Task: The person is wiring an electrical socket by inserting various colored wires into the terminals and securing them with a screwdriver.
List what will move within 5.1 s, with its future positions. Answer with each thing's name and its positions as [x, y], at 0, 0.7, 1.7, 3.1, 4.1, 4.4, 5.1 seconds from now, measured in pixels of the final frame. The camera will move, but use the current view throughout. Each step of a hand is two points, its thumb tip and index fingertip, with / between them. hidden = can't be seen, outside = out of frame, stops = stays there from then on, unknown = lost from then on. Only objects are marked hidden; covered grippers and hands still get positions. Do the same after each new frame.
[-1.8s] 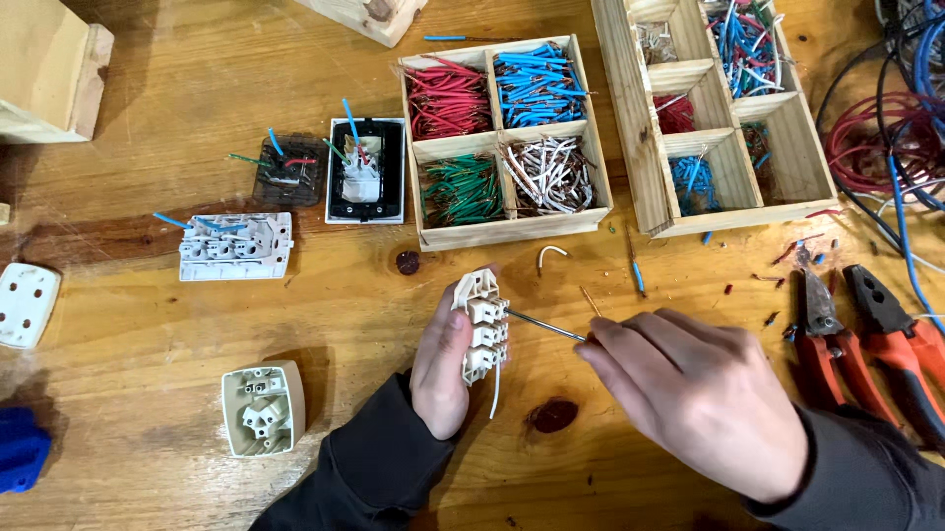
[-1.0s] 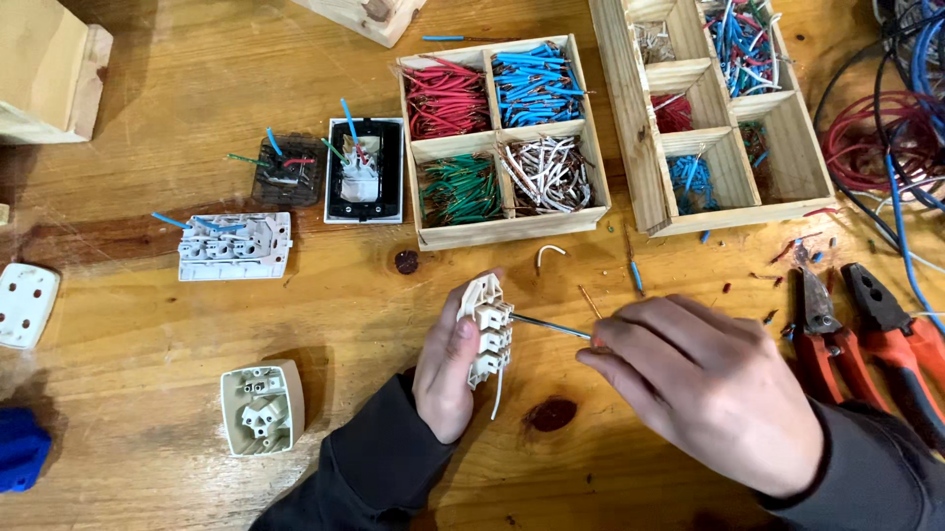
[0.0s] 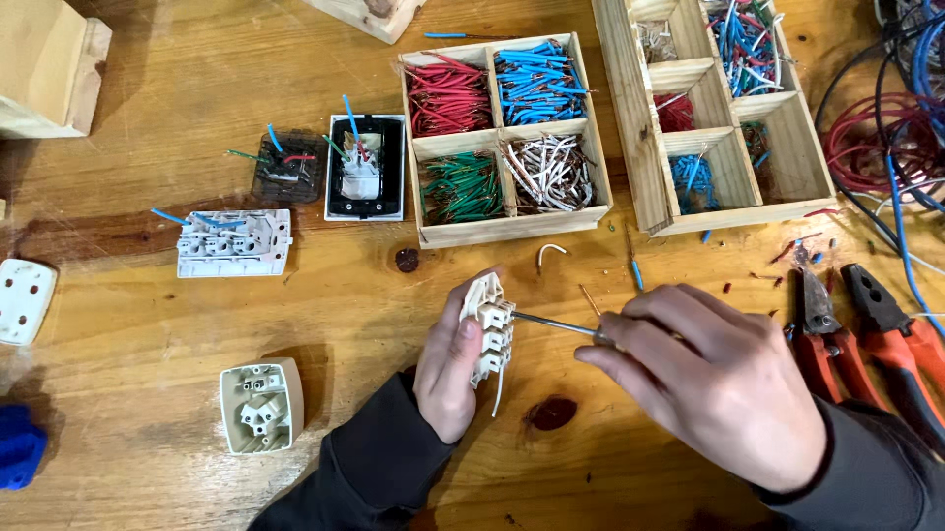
white triple socket module: [489, 327] [485, 326] [481, 326] [442, 291] [455, 273] stops
orange-handled screwdriver: [596, 335] [593, 340] [585, 342] [548, 348] [555, 355] stops
short blue wire with long stripped copper end: [594, 305] [594, 305] [594, 305] [594, 305] [599, 308] [666, 273] [647, 263]
left hand: [471, 322]/[499, 270] [466, 320]/[497, 269] [463, 324]/[487, 267] [418, 285]/[447, 250] [442, 292]/[428, 244] [445, 294]/[429, 243] [442, 296]/[431, 250]
right hand: [583, 356]/[608, 338] [579, 366]/[585, 327] [621, 361]/[551, 324] [548, 369]/[545, 334] [628, 317]/[621, 318] [668, 296]/[678, 287] [651, 281]/[649, 276]

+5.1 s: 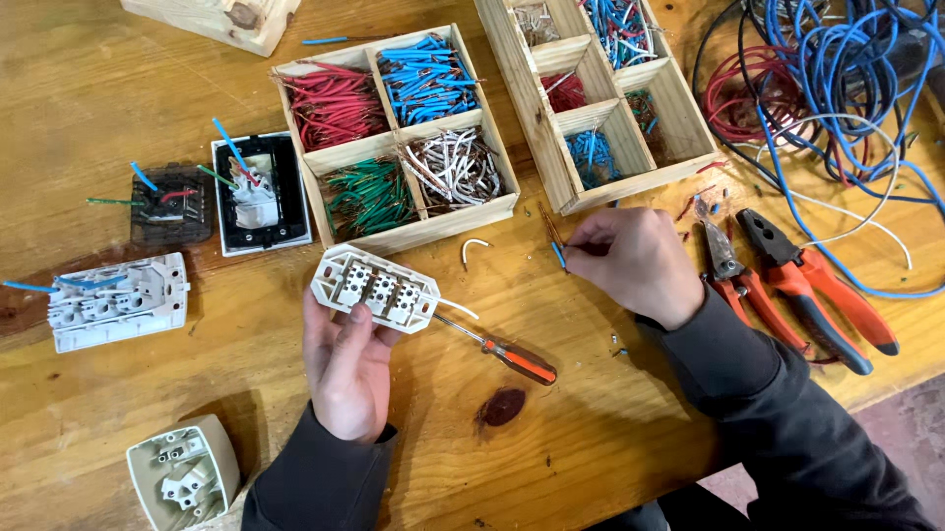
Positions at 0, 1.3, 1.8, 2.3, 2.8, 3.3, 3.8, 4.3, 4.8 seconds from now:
white triple socket module: [375, 289] [390, 284] [405, 296] [407, 297] [408, 297] [416, 301] [410, 300] [397, 296] [408, 302]
short blue wire with long stripped copper end: [560, 242] [512, 330] [475, 353] [473, 348] [473, 348] [470, 347] [459, 344] [460, 332] [468, 341]
left hand: [363, 312]/[345, 266] [351, 307]/[347, 260] [366, 307]/[381, 268] [367, 310]/[382, 267] [371, 310]/[383, 266] [383, 314]/[398, 270] [371, 308]/[386, 279] [356, 309]/[368, 280] [362, 317]/[375, 272]
right hand: [573, 256]/[570, 252] [518, 346]/[535, 341] [503, 355]/[511, 373] [507, 350]/[513, 371] [504, 350]/[509, 366] [492, 349]/[501, 362] [480, 358]/[489, 359] [481, 357]/[503, 344] [486, 352]/[493, 347]

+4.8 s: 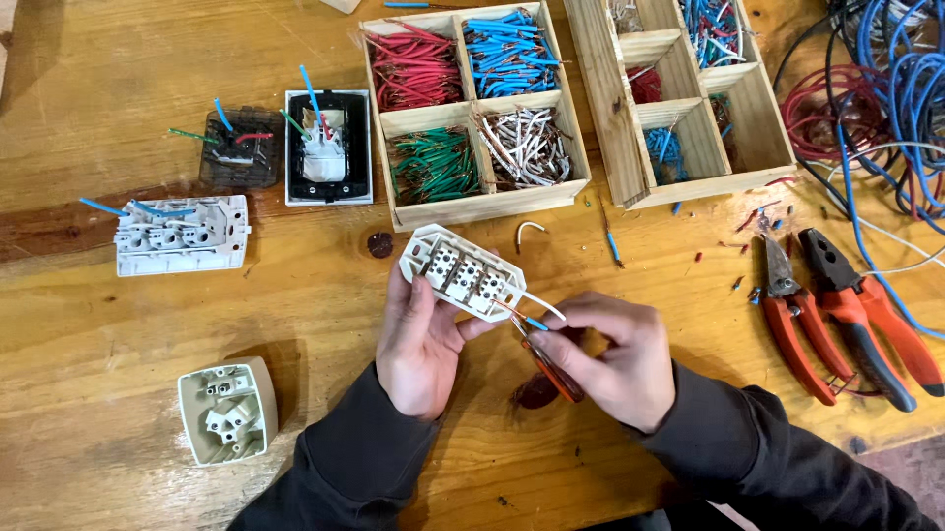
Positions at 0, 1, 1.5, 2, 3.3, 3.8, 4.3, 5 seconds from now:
white triple socket module: [462, 274] [468, 276] [482, 283] [484, 284] [501, 284] [489, 286] [421, 291] [441, 289]
orange-handled screwdriver: [540, 358] [540, 358] [540, 358] [540, 358] [540, 358] [540, 358] [505, 332] [541, 308]
short blue wire with long stripped copper end: [526, 319] [528, 316] [528, 319] [524, 318] [533, 318] [525, 325] [445, 335] [445, 337]
left hand: [418, 282]/[432, 240] [425, 286]/[439, 239] [443, 293]/[457, 242] [448, 295]/[462, 243] [475, 303]/[486, 265] [449, 291]/[472, 262] [360, 271]/[422, 222] [405, 271]/[452, 234]
right hand: [537, 334]/[545, 330] [538, 335]/[540, 331] [533, 337]/[534, 330] [538, 331]/[534, 330] [543, 327]/[533, 324] [545, 348]/[536, 334] [542, 354]/[531, 325] [561, 342]/[550, 329]

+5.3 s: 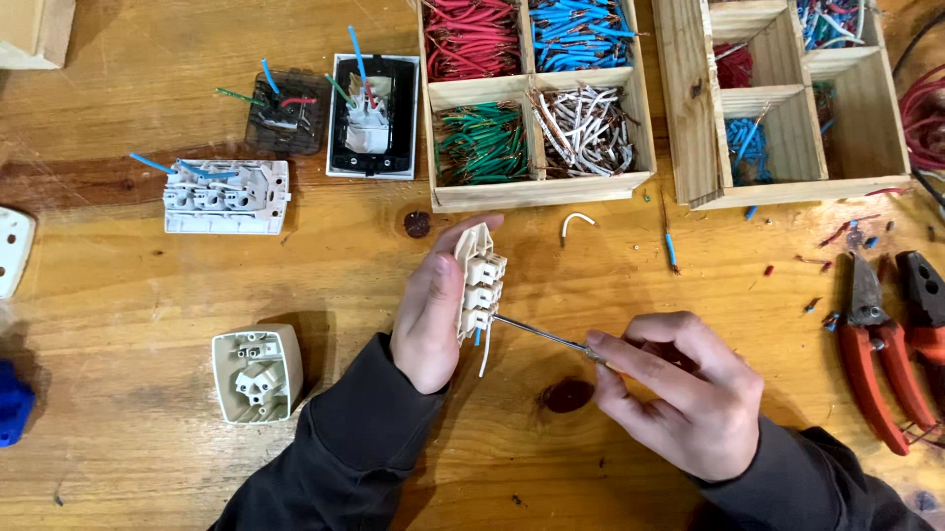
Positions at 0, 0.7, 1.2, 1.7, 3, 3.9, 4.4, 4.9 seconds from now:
white triple socket module: [478, 283] [478, 283] [479, 282] [481, 285] [490, 296] [492, 299] [476, 291] [468, 289]
orange-handled screwdriver: [588, 351] [585, 354] [587, 353] [586, 356] [582, 347] [593, 355] [569, 367] [550, 354]
short blue wire with long stripped copper end: [477, 335] [476, 334] [474, 337] [480, 339] [479, 349] [489, 349] [480, 342] [472, 339]
left hand: [442, 261]/[498, 225] [439, 257]/[500, 225] [440, 260]/[495, 224] [444, 268]/[496, 226] [467, 275]/[504, 241] [461, 276]/[504, 242] [426, 254]/[504, 233] [418, 246]/[503, 234]
right hand: [604, 354]/[596, 342] [601, 355]/[589, 345] [597, 355]/[589, 341] [598, 358]/[591, 348] [581, 369]/[595, 347] [578, 379]/[612, 341] [602, 404]/[584, 393] [590, 395]/[572, 369]

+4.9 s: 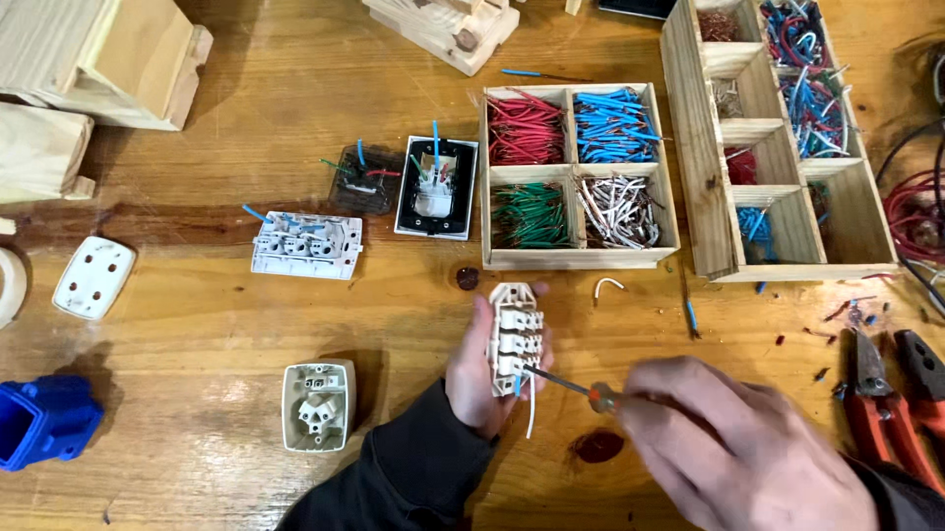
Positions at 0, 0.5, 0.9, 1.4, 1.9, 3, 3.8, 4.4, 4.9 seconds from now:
orange-handled screwdriver: [598, 395] [597, 405] [596, 401] [605, 403] [624, 387] [617, 378] [621, 388] [608, 375] [585, 363]
left hand: [476, 298]/[546, 292] [473, 295]/[541, 286] [472, 297]/[540, 287] [479, 299]/[550, 289] [474, 297]/[548, 288] [483, 302]/[547, 288] [492, 315]/[547, 293] [473, 309]/[524, 283] [471, 312]/[514, 281]
right hand: [636, 431]/[620, 407] [635, 443]/[615, 415] [623, 446]/[615, 415] [598, 439]/[621, 416] [647, 431]/[642, 391] [661, 405]/[631, 388] [620, 408]/[629, 383] [602, 397]/[611, 364] [595, 391]/[575, 350]

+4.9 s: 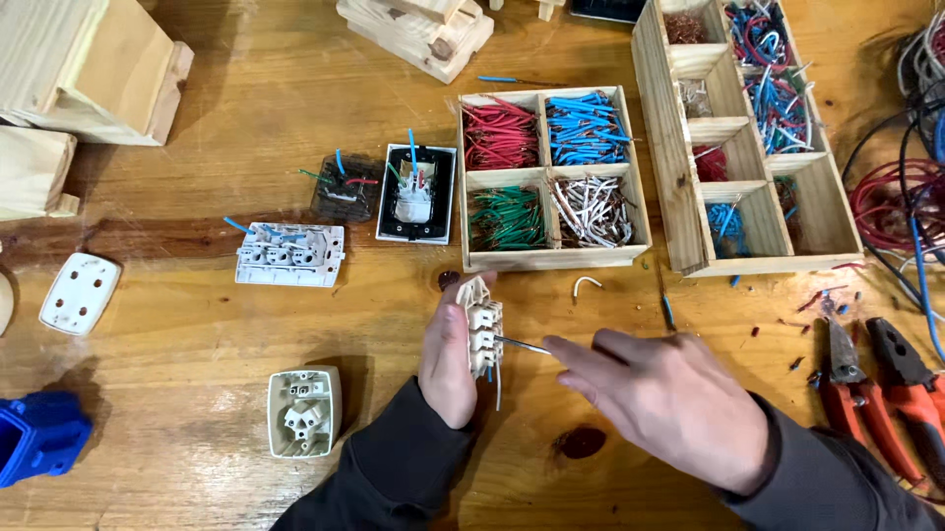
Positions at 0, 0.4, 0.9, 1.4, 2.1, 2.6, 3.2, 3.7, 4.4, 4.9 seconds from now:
white triple socket module: [481, 329] [482, 334] [485, 332] [474, 328] [496, 335] [498, 337] [489, 335] [497, 340] [494, 339] [491, 336]
orange-handled screwdriver: [561, 355] [572, 362] [568, 365] [603, 364] [587, 347] [592, 351] [586, 351] [592, 361] [589, 346] [585, 342]
short blue wire with long stripped copper end: [487, 373] [488, 379] [490, 380] [485, 373] [500, 380] [504, 383] [496, 382] stops
left hand: [448, 309]/[492, 278] [453, 339]/[487, 279] [461, 333]/[491, 281] [426, 298]/[487, 270] [462, 308]/[509, 273] [465, 312]/[512, 280] [449, 303]/[511, 276] [464, 309]/[517, 279] [453, 304]/[517, 279] [449, 304]/[511, 277]
right hand: [572, 383]/[551, 344] [578, 372]/[537, 353] [592, 390]/[540, 348] [599, 387]/[578, 350] [634, 367]/[575, 337] [589, 374]/[604, 355] [591, 394]/[595, 349] [627, 379]/[613, 366] [608, 380]/[594, 350] [608, 371]/[599, 347]

